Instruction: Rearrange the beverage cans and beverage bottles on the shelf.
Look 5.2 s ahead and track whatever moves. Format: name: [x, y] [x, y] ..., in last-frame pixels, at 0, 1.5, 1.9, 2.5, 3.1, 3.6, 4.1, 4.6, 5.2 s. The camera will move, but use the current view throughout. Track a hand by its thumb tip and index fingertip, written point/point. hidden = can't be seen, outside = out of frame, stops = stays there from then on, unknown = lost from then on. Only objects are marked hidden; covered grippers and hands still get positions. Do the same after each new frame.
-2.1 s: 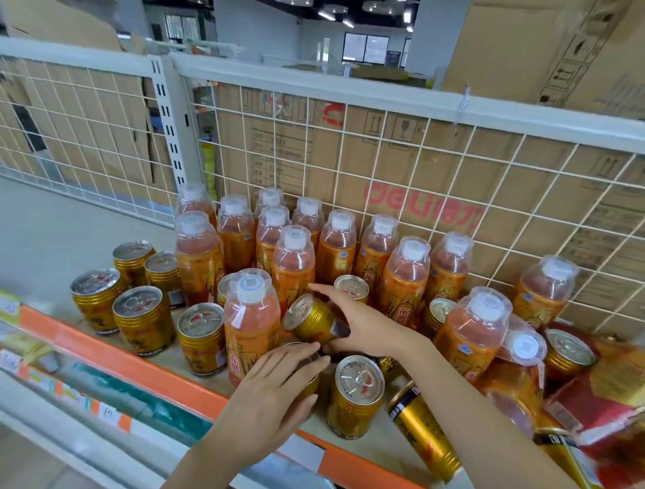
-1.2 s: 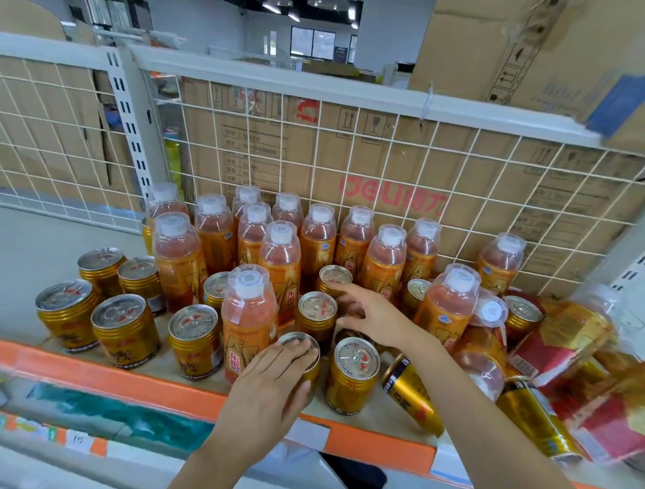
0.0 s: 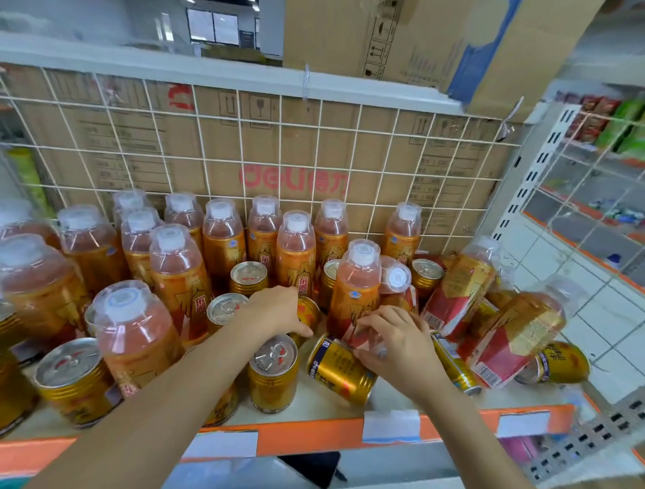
gold beverage can: [342, 370] [342, 370] [342, 370] [342, 370] [342, 370] [342, 370] [342, 370] [342, 370] [354, 365]
orange drink bottle: [397, 287] [397, 287] [396, 282] [384, 255] [370, 244] stops
orange drink bottle: [375, 333] [395, 336] [396, 327] [396, 327] [394, 331] [403, 318] [410, 280] stops
left hand: [313, 331]/[294, 295] [390, 268]/[397, 238] [397, 292]/[406, 261] [389, 247]/[395, 229] [376, 221]/[378, 200] [386, 230]/[382, 229] [380, 261]/[387, 230] [333, 330]/[336, 293] [378, 394]/[370, 333]
right hand: [354, 345]/[354, 317] [392, 337]/[389, 306] [424, 332]/[420, 305] [419, 329]/[412, 300] [387, 366]/[369, 315] [395, 339]/[386, 288] [409, 263]/[414, 241] [435, 297]/[437, 261] [433, 387]/[435, 347]

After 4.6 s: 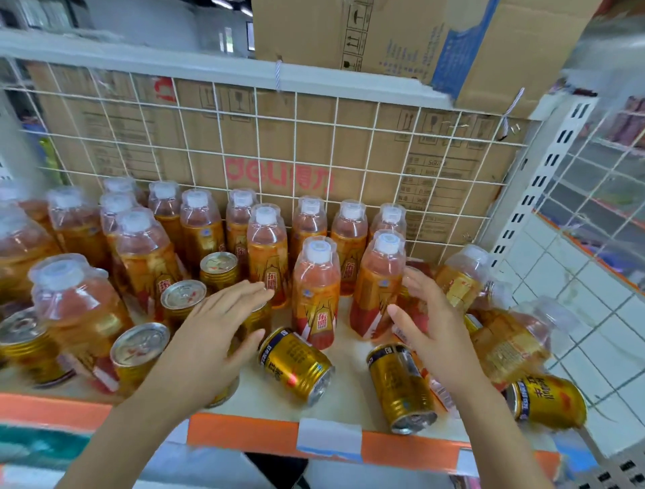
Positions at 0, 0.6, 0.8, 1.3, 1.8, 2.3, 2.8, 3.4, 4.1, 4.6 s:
gold beverage can: [296, 365] [304, 370] [308, 372] [307, 366] [287, 354] stops
gold beverage can: [400, 388] [393, 380] [389, 385] [381, 382] [350, 364] [335, 356] [339, 351] stops
orange drink bottle: [509, 348] [509, 348] [509, 348] [509, 348] [509, 348] [509, 348] [509, 348] [492, 354] [421, 345] [404, 352]
gold beverage can: [545, 401] [545, 401] [545, 401] [545, 401] [545, 401] [545, 401] [545, 401] [520, 388] [510, 387] [500, 394]
left hand: [267, 326]/[277, 288] [318, 401]/[319, 335] [319, 399]/[323, 338] [313, 390]/[313, 335] [297, 366]/[268, 316] [290, 378]/[271, 319] [381, 367]/[396, 329] [479, 385]/[470, 305] [430, 381]/[401, 309] [411, 377]/[396, 300]
right hand: [390, 305]/[399, 266] [381, 404]/[391, 361] [379, 413]/[392, 367] [375, 407]/[394, 355] [343, 361]/[356, 313] [326, 351]/[343, 307] [482, 389]/[487, 358] [502, 383]/[555, 356] [492, 376]/[550, 360] [470, 410]/[529, 361]

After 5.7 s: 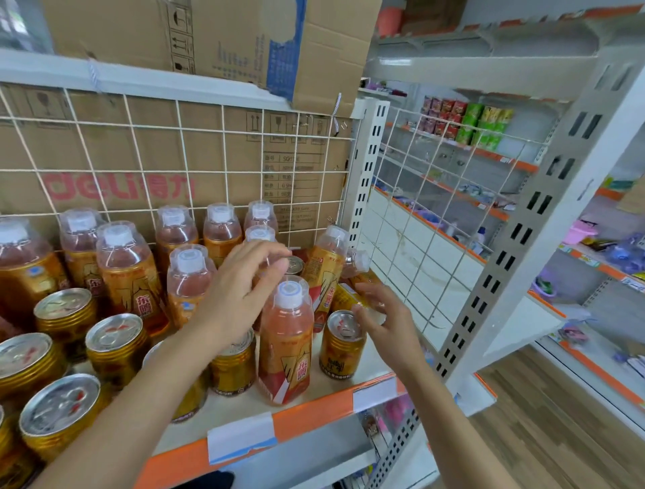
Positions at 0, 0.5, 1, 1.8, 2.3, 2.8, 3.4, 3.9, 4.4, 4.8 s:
orange drink bottle: [322, 274] [322, 274] [319, 282] [308, 283] stops
orange drink bottle: [353, 265] [354, 261] [350, 261] [334, 261] [314, 232] [298, 230] stops
orange drink bottle: [360, 283] [360, 283] [360, 283] [360, 283] [360, 283] [360, 283] [360, 283] [359, 279] [361, 277] [345, 251]
left hand: [290, 256]/[295, 252] [339, 237]/[338, 215] [347, 256]/[345, 228] [314, 243]/[331, 237] [306, 262]/[323, 239] [293, 270]/[324, 242] [294, 262]/[320, 240] [301, 254]/[319, 240] [310, 255]/[326, 240] [317, 256]/[328, 242]
right hand: [352, 305]/[352, 287] [357, 264]/[368, 242] [353, 266]/[361, 247] [356, 263]/[356, 242] [317, 215]/[317, 201] [296, 215]/[293, 194] [357, 237]/[366, 225] [374, 308]/[381, 286] [373, 306]/[382, 278] [353, 249]/[354, 226]

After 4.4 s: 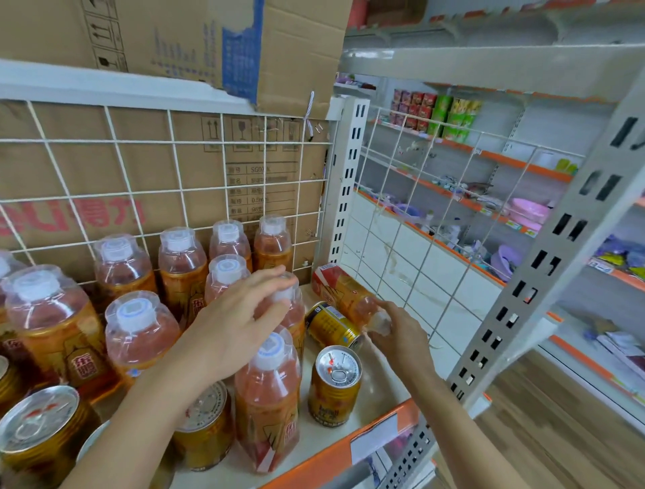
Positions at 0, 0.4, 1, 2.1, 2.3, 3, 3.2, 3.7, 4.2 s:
orange drink bottle: [349, 297] [332, 270] [317, 256] stops
gold beverage can: [334, 327] [334, 327] [334, 327] [329, 323] [341, 325] [352, 323] stops
left hand: [290, 294]/[308, 272] [299, 293]/[311, 273] [306, 295]/[312, 262] [383, 363]/[379, 312] [371, 373]/[360, 321] [358, 385]/[352, 333] [359, 395]/[356, 336] outside/[280, 460] outside
right hand: [364, 331]/[372, 298] [339, 270]/[337, 244] [311, 241]/[313, 209] [342, 349]/[344, 325] [344, 343]/[356, 316] [354, 323]/[368, 291] [363, 348]/[374, 309] [382, 416]/[380, 360] outside/[273, 474]

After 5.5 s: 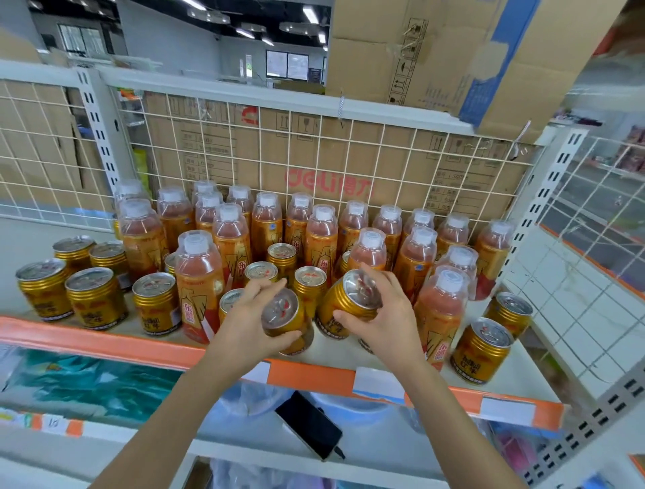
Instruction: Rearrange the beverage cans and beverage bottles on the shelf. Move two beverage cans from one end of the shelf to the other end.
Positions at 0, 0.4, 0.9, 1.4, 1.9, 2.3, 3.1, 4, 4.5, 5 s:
gold beverage can: [348, 302] [390, 394] outside outside outside outside outside outside outside outside
gold beverage can: [287, 321] [238, 404] outside outside outside outside outside outside outside outside
left hand: [299, 330]/[286, 273] [243, 393]/[227, 345] outside outside outside outside outside outside outside outside
right hand: [333, 310]/[358, 260] [379, 389]/[406, 335] outside/[411, 415] outside/[277, 469] outside outside outside outside outside outside

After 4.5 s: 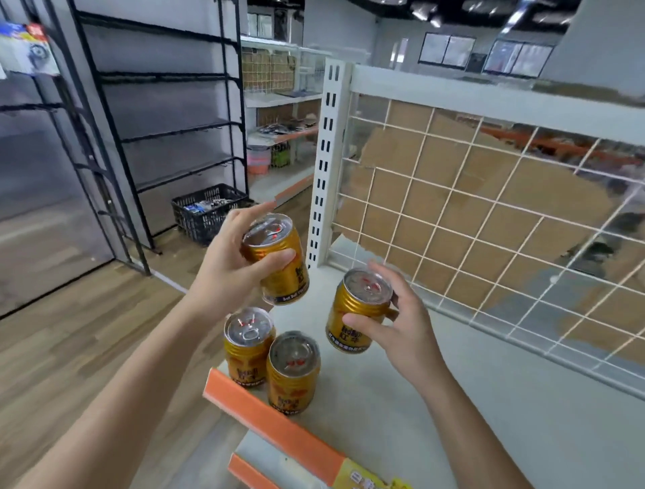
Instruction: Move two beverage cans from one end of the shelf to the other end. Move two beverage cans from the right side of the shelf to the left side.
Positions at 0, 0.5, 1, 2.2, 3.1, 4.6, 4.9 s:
gold beverage can: [358, 310] [320, 306] [299, 303] [326, 413] hidden hidden hidden
gold beverage can: [276, 259] [284, 294] [277, 298] hidden hidden hidden hidden
left hand: [291, 251]/[280, 201] [290, 305]/[307, 261] [280, 284]/[298, 277] outside outside outside outside
right hand: [341, 318]/[362, 265] [317, 325]/[335, 285] [328, 314]/[331, 293] unknown

